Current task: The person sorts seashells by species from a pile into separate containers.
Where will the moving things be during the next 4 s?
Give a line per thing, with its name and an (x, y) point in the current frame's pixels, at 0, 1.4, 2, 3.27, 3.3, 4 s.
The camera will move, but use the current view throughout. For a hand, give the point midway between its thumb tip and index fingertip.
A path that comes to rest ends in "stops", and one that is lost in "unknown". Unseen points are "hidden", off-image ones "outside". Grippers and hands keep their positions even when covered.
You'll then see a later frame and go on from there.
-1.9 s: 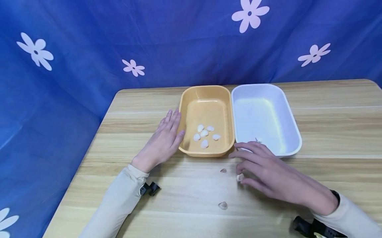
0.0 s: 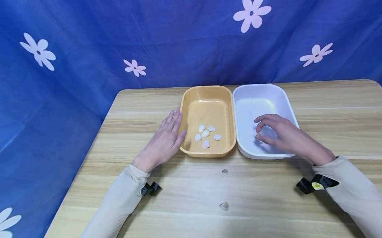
right hand: (248, 136) (248, 134) (238, 150) (212, 205) (211, 205) (215, 205)

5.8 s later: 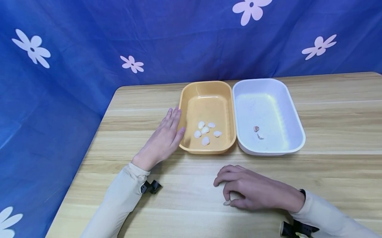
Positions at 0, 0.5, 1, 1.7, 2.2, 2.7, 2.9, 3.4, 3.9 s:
pale seashell with dark rim: (227, 203) (229, 196) (257, 153) (263, 126) (264, 132) stops
right hand: (220, 204) (221, 196) (248, 154) (251, 123) (255, 126) (242, 144) (228, 169) (217, 179) (216, 173)

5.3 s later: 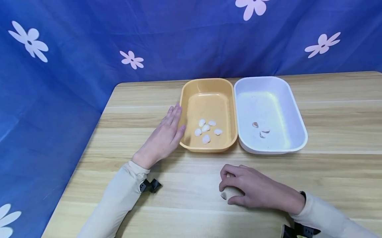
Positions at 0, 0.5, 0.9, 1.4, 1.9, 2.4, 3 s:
tiny gray seashell: (223, 195) (223, 192) (223, 190) (223, 192) (228, 186) (249, 160) (259, 133)
right hand: (215, 198) (214, 192) (213, 195) (213, 193) (218, 187) (237, 161) (250, 136)

